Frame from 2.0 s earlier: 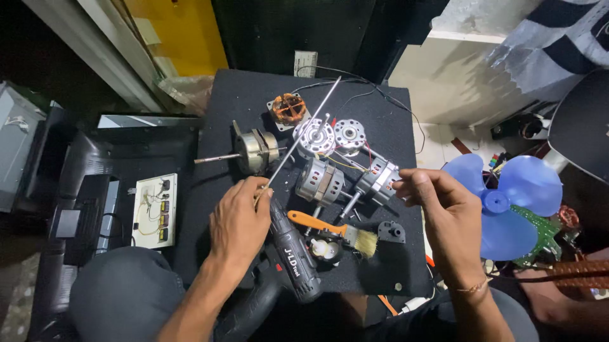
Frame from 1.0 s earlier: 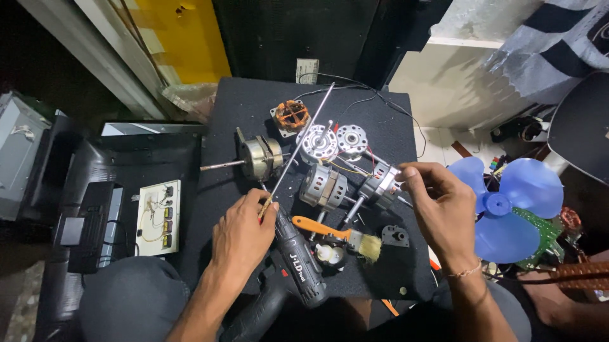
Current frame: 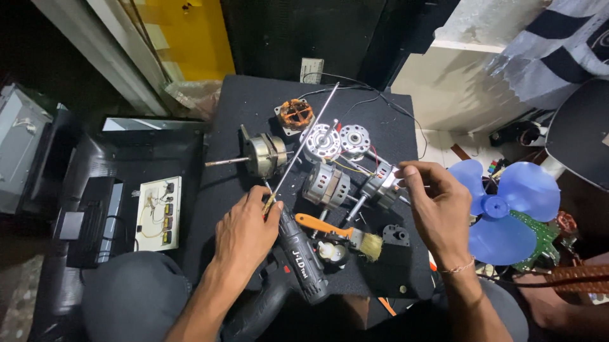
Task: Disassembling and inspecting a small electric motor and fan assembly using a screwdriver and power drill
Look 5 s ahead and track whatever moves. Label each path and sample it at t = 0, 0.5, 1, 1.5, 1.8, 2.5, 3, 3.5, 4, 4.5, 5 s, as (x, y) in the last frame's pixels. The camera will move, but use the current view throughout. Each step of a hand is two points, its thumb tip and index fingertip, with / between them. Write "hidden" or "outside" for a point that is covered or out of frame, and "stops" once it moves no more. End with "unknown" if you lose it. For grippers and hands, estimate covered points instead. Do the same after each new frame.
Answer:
left hand: (278, 206)/(268, 196) (278, 202)/(261, 185) (296, 195)/(288, 185) (308, 204)/(308, 208) (316, 208)/(321, 202) (313, 209)/(332, 210) (319, 228)/(335, 250) (317, 223)/(344, 220) (272, 188)/(284, 192) (280, 191)/(283, 196) (291, 200)/(288, 180)
right hand: (411, 167)/(403, 163) (413, 166)/(408, 161) (479, 158)/(406, 133) (463, 158)/(390, 143) (449, 163)/(389, 151) (357, 200)/(350, 195) (334, 228)/(336, 215) (336, 227)/(338, 222) (469, 167)/(453, 179) (445, 160)/(446, 165) (401, 181)/(399, 184)

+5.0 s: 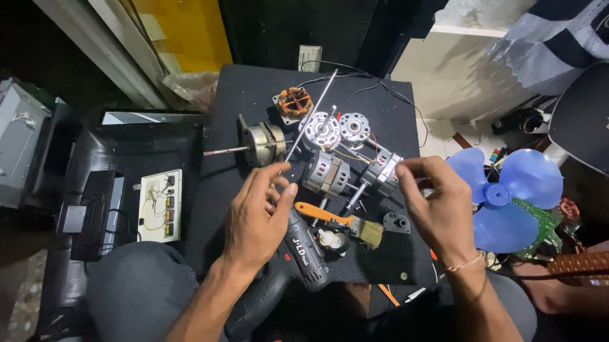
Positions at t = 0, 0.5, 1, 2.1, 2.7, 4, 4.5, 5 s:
black plastic fan gearbox housing with white gear: (332, 240) (332, 240) (339, 241) (314, 209) (315, 207) (355, 220) (356, 217) (367, 214)
left hand: (290, 186)/(287, 167) (310, 199)/(316, 190) (348, 253)/(345, 215) (325, 212)/(316, 185) (326, 212)/(316, 185) (349, 226)/(346, 203) (340, 217)/(338, 212) (336, 217)/(339, 211)
right hand: (400, 167)/(398, 169) (376, 228)/(375, 216) (375, 241)/(378, 235) (374, 223)/(368, 220) (376, 206)/(370, 207) (377, 209)/(352, 198) (375, 212)/(356, 196) (361, 234)/(373, 195)

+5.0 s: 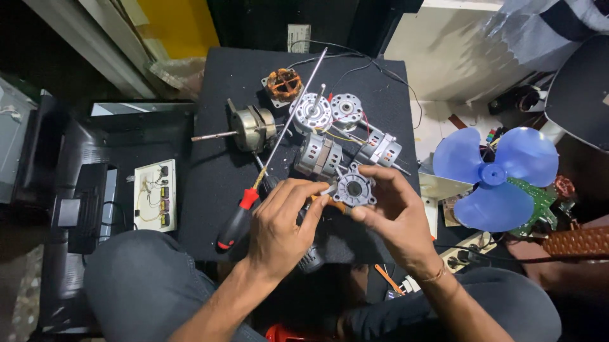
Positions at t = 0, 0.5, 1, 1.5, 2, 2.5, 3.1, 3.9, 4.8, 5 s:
black plastic fan gearbox housing with white gear: (354, 188) (346, 198) (343, 200) (349, 189) (347, 192) (344, 197) (345, 198) (375, 178) (420, 130) (409, 119)
left hand: (325, 195)/(328, 188) (324, 193)/(326, 188) (323, 192)/(323, 190) (320, 191)/(325, 188) (329, 197)/(324, 181) (330, 199)/(327, 185) (330, 201)/(327, 192) (322, 189)/(321, 178) (268, 83)/(264, 93) (257, 87)/(254, 106)
right hand: (352, 212)/(363, 173) (340, 225)/(362, 172) (338, 227)/(356, 175) (368, 201)/(353, 170) (373, 207)/(346, 168) (360, 212)/(341, 172) (347, 214)/(340, 173) (368, 184)/(373, 158) (422, 131)/(419, 120) (412, 120)/(403, 108)

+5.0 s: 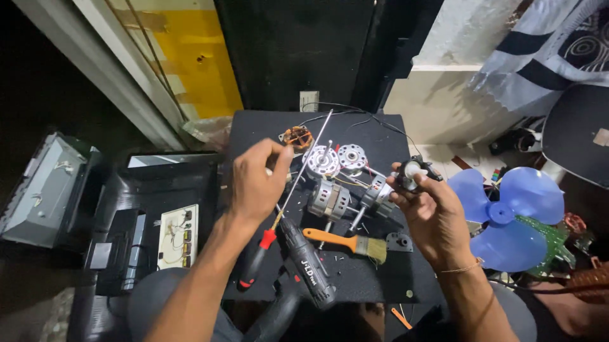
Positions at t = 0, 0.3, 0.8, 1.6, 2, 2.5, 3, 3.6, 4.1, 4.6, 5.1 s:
black plastic fan gearbox housing with white gear: (415, 175) (423, 174) (413, 177) (393, 176) (381, 183) (364, 192) (364, 191) (415, 170) (432, 161) (430, 162) (421, 165)
left hand: (290, 148)/(287, 162) (281, 161)/(280, 155) (278, 164)/(278, 161) (308, 178)/(301, 133) (333, 188)/(334, 157) (350, 205)/(343, 163) (352, 207)/(348, 176) (336, 191)/(328, 165) (335, 195)/(330, 168) (337, 198)/(332, 176) (339, 201)/(333, 178)
right hand: (418, 176)/(410, 165) (426, 177)/(416, 167) (418, 180)/(407, 172) (396, 181)/(385, 181) (386, 187)/(380, 172) (362, 194)/(363, 174) (361, 198)/(370, 172) (411, 173)/(423, 152) (429, 164)/(440, 147) (426, 162)/(437, 147) (418, 166)/(428, 150)

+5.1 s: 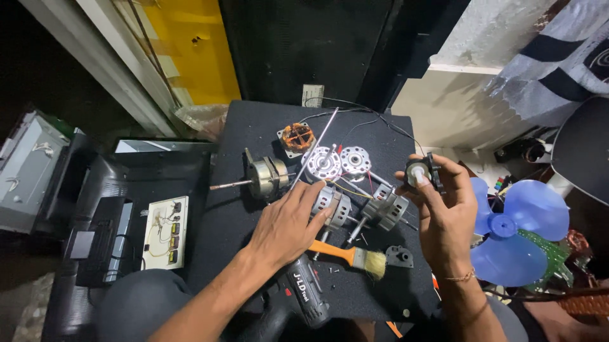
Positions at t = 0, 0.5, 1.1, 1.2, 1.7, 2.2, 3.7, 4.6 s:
black plastic fan gearbox housing with white gear: (422, 174) (414, 174) (409, 174) (409, 174) (407, 174) (406, 175) (407, 177) (366, 198)
right hand: (418, 176)/(429, 157) (412, 177)/(422, 159) (407, 177)/(417, 159) (406, 177)/(417, 159) (405, 178)/(415, 159) (404, 177)/(414, 158) (405, 183)/(409, 164) (363, 204)/(373, 179)

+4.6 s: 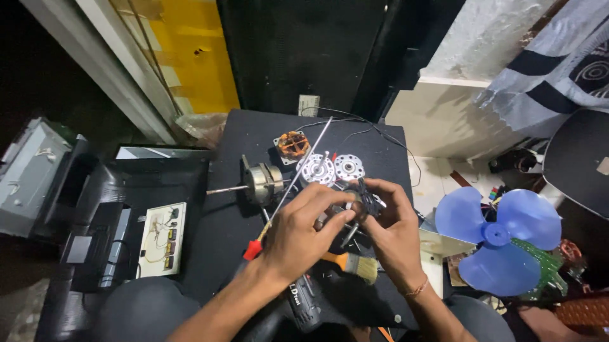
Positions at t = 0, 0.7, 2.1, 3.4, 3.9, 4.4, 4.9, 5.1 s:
black plastic fan gearbox housing with white gear: (358, 202) (346, 205) (333, 208) (335, 194) (324, 196) stops
left hand: (350, 214)/(351, 198) (327, 212)/(326, 201) (313, 208)/(313, 201) (321, 211)/(323, 175) (333, 216)/(324, 175) (334, 218)/(331, 177) (333, 208)/(332, 180) (333, 209)/(332, 177)
right hand: (356, 208)/(366, 184) (348, 219)/(355, 189) (336, 230)/(362, 187) (355, 211)/(363, 198) (347, 218)/(354, 201) (346, 219)/(351, 211) stops

